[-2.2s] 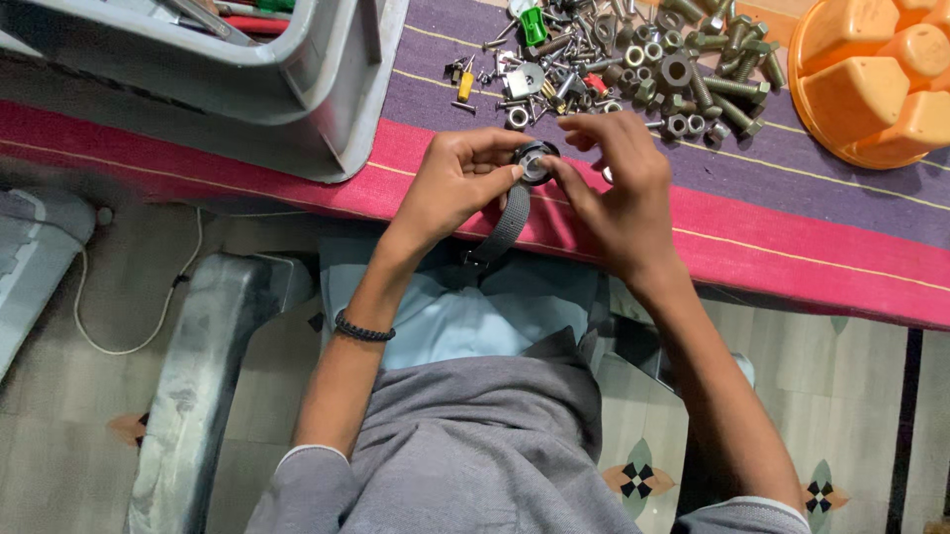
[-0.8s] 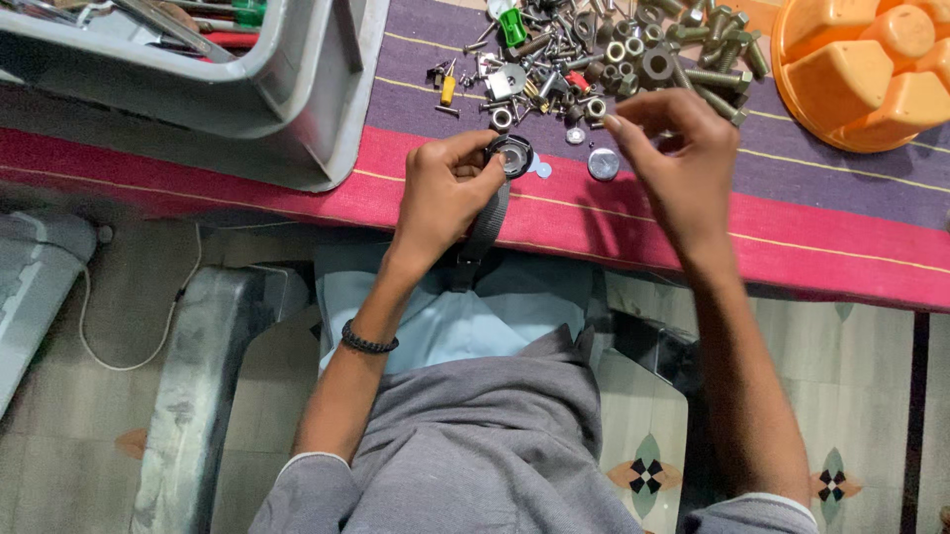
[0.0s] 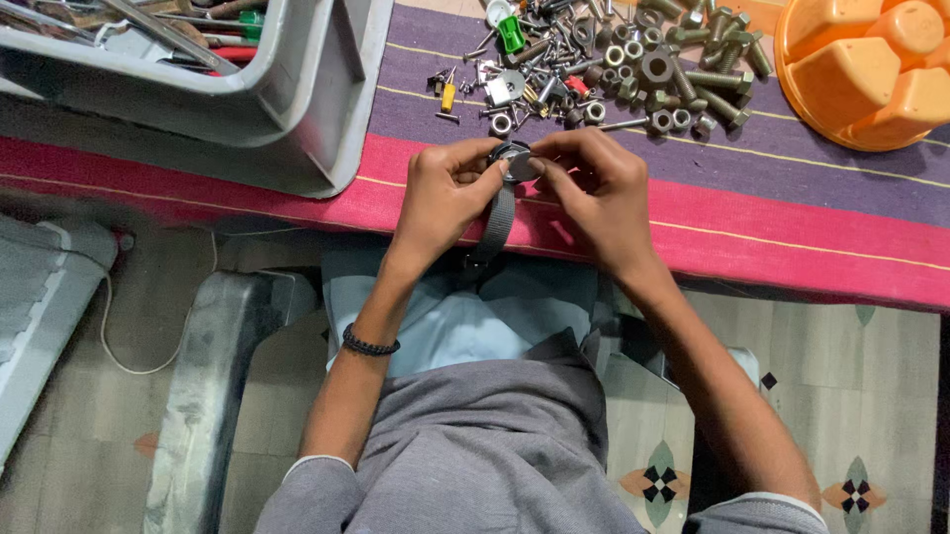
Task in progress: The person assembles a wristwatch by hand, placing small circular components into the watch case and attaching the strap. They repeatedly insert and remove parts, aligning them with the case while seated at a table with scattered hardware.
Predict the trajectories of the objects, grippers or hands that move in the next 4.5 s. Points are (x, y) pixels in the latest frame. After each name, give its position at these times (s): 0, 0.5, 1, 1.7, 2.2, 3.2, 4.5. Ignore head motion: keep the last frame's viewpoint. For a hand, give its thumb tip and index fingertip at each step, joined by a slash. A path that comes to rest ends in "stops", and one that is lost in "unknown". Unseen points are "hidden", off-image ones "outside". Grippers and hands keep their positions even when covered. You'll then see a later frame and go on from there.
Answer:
left hand: (506, 165)/(508, 148) (495, 153)/(510, 141) (490, 150)/(509, 142) (492, 155)/(503, 149) (490, 154)/(501, 148) stops
right hand: (541, 165)/(543, 152) (525, 157)/(534, 142) (510, 172)/(514, 137) (562, 176)/(538, 141) (552, 183)/(525, 148) (537, 203)/(503, 165) (535, 206)/(496, 168)

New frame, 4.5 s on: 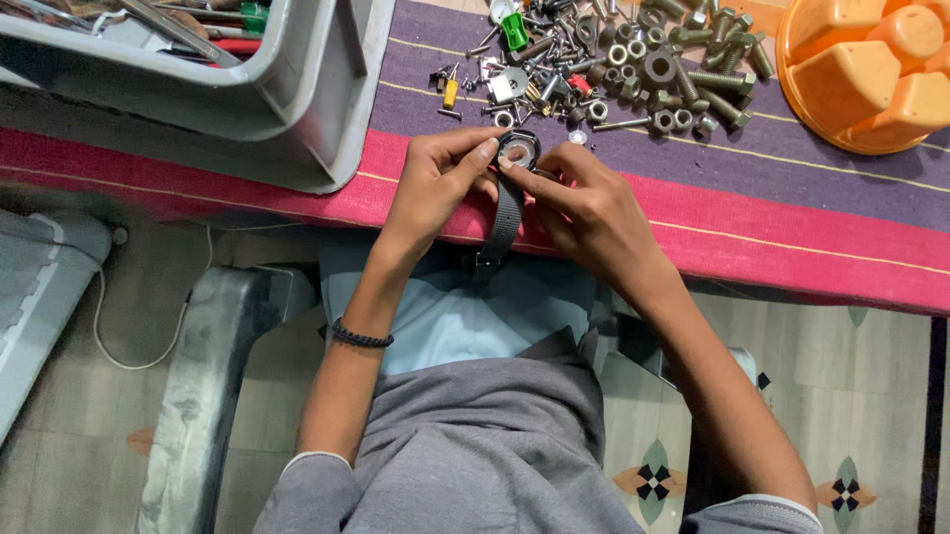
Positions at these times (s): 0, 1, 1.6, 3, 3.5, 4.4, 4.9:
left hand: (490, 147)/(506, 133) (492, 147)/(508, 135) (493, 153)/(509, 142) (504, 173)/(515, 147) (486, 179)/(507, 152) (487, 157)/(493, 143) (514, 173)/(521, 136)
right hand: (541, 203)/(503, 164) (526, 168)/(527, 146) (522, 162)/(540, 113) (538, 175)/(543, 157) (529, 176)/(540, 161) (521, 173)/(531, 149) (534, 179)/(540, 164)

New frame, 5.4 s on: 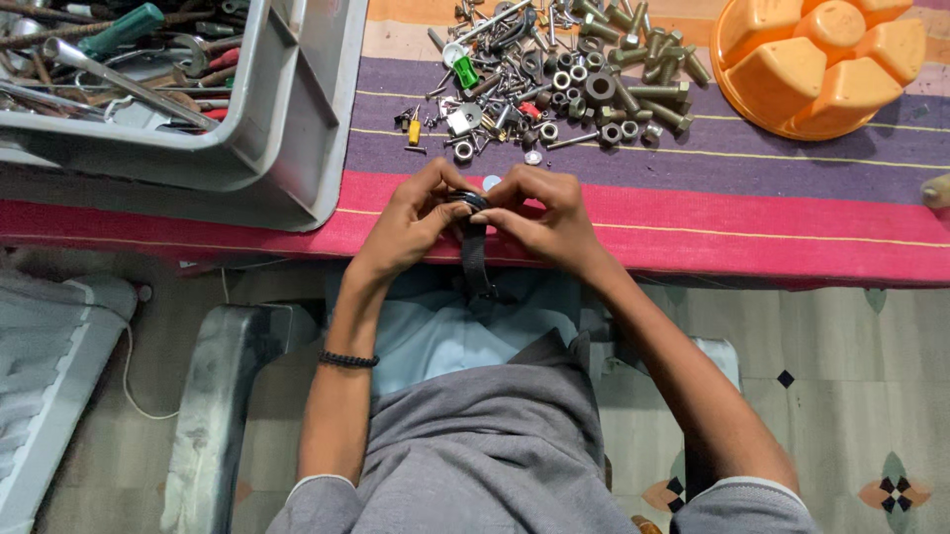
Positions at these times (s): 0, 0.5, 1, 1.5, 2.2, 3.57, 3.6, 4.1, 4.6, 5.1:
black wristwatch with strap: (469, 202) (477, 193) (469, 191) (473, 191) (440, 193) (410, 181) (408, 181) (418, 185) (433, 189) (433, 191)
large dark hex nut: (600, 86) (600, 86) (600, 86) (600, 86) (591, 92) (436, 178) (436, 178) (463, 118) (467, 160) (463, 185)
left hand: (467, 207)/(464, 196) (463, 212)/(470, 193) (463, 201)/(471, 168) (466, 198)/(480, 171) (437, 187)/(446, 171) (440, 228)/(377, 161) (447, 234)/(376, 165) (442, 230)/(385, 170) (445, 217)/(415, 172) (439, 210)/(420, 182)
right hand: (483, 214)/(493, 201) (489, 199)/(488, 176) (483, 200)/(483, 179) (479, 198)/(490, 186) (576, 104)/(594, 74) (434, 192)/(399, 163) (436, 191)/(399, 162) (450, 114)/(433, 93) (453, 183)/(432, 139) (452, 204)/(420, 162)

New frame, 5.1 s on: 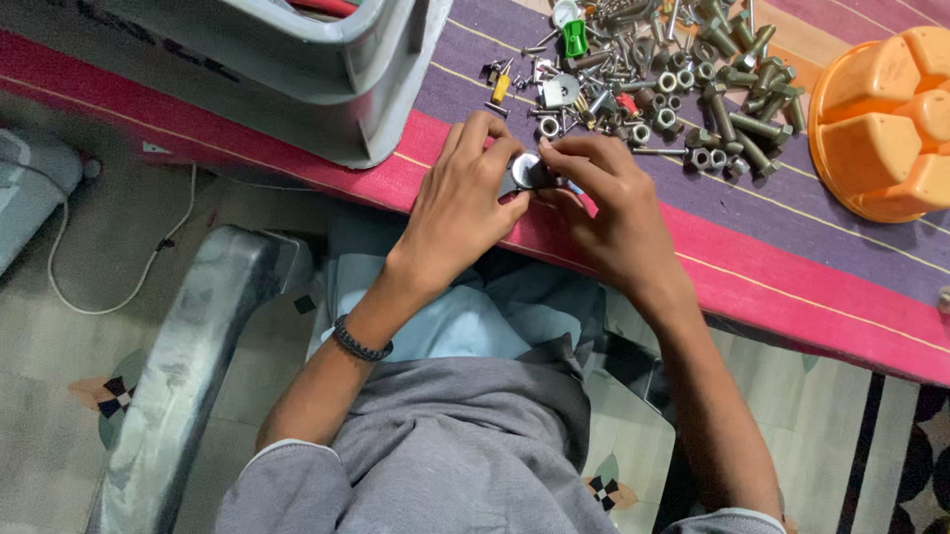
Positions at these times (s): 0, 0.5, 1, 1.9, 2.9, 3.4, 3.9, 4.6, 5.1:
large dark hex nut: (546, 172) (548, 182) (561, 153) (545, 175) (532, 179) (528, 174) (543, 180) (698, 175) (702, 184)
left hand: (522, 194)/(515, 157) (523, 202)/(519, 154) (523, 202)/(524, 121) (519, 200)/(509, 129) (508, 192)/(504, 133) (504, 192)/(503, 138) (519, 190)/(507, 144) (526, 178)/(521, 149) (512, 148)/(527, 131)
right hand: (546, 196)/(540, 142) (566, 208)/(545, 162) (554, 178)/(567, 130) (545, 194)/(565, 177) (542, 195)/(531, 161) (544, 190)/(528, 154) (552, 197)/(540, 170) (686, 195)/(708, 139) (616, 198)/(622, 169)

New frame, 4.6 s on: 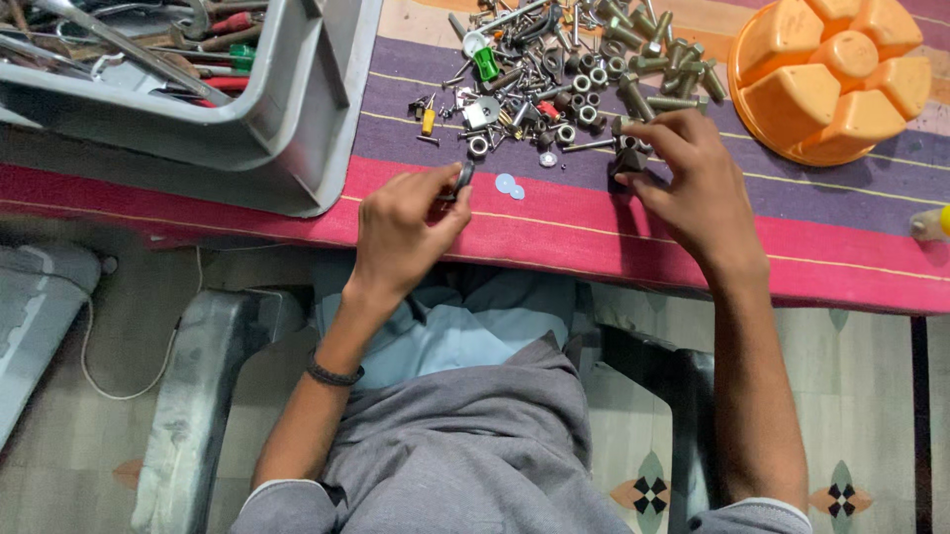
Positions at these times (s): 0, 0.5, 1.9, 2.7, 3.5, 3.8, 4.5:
black wristwatch with strap: (463, 177) (460, 175) (482, 202) (471, 198) (460, 202) (471, 214) (479, 229)
small round watch movement: (548, 159) (548, 159) (527, 186) (525, 187) (520, 192) (532, 189) (491, 230)
left hand: (465, 193)/(454, 168) (445, 169)/(460, 151) (467, 209)/(479, 177) (450, 207)/(449, 165) (460, 239)/(447, 202) (480, 248)/(447, 190) (492, 255)/(467, 222)
right hand: (624, 180)/(629, 125) (557, 195)/(554, 168) (540, 189)/(533, 180) (540, 184)/(536, 190) (534, 203)/(525, 174) (538, 204)/(539, 169) (506, 241)/(498, 213)

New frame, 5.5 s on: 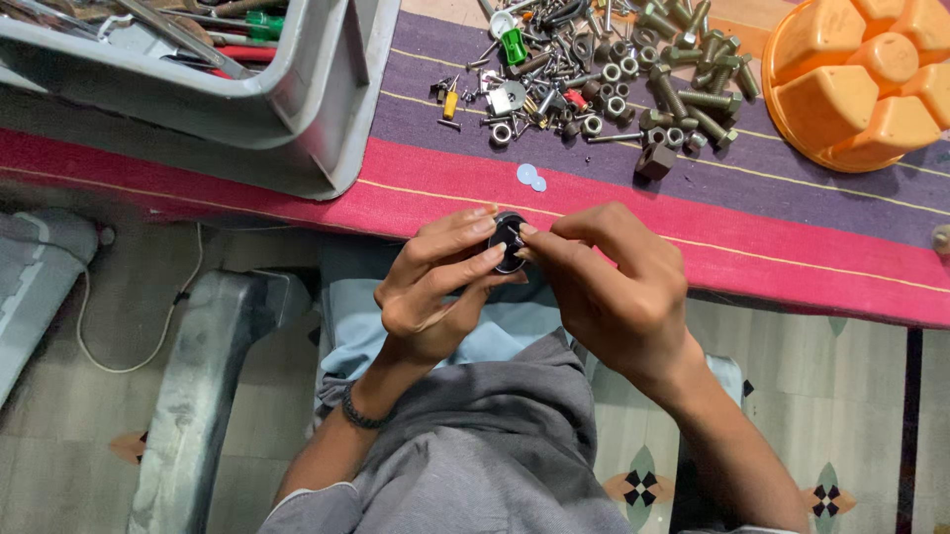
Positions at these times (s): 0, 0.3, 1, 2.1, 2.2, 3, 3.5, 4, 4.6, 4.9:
black wristwatch with strap: (506, 242) (487, 218) (462, 217) (473, 201) (471, 202) (500, 224) (496, 217) stops
small round watch movement: (518, 233) hidden hidden hidden hidden hidden hidden (515, 206) (505, 217) (495, 219)
left hand: (510, 263)/(499, 252) (489, 254)/(471, 209) (441, 225)/(449, 182) (474, 226)/(448, 163) (474, 229)/(442, 154) (506, 249)/(494, 199) (500, 247)/(487, 196) (505, 243)/(485, 201) (504, 239)/(484, 196) (498, 237)/(477, 193)
right hand: (538, 246)/(537, 230) (573, 189)/(572, 184) (557, 187)/(557, 181) (663, 130)/(668, 105) (692, 118)/(703, 96) (588, 181)/(581, 162) (577, 187)/(564, 169) (532, 217)/(524, 196) (522, 225)/(517, 203) (514, 229)/(510, 210)

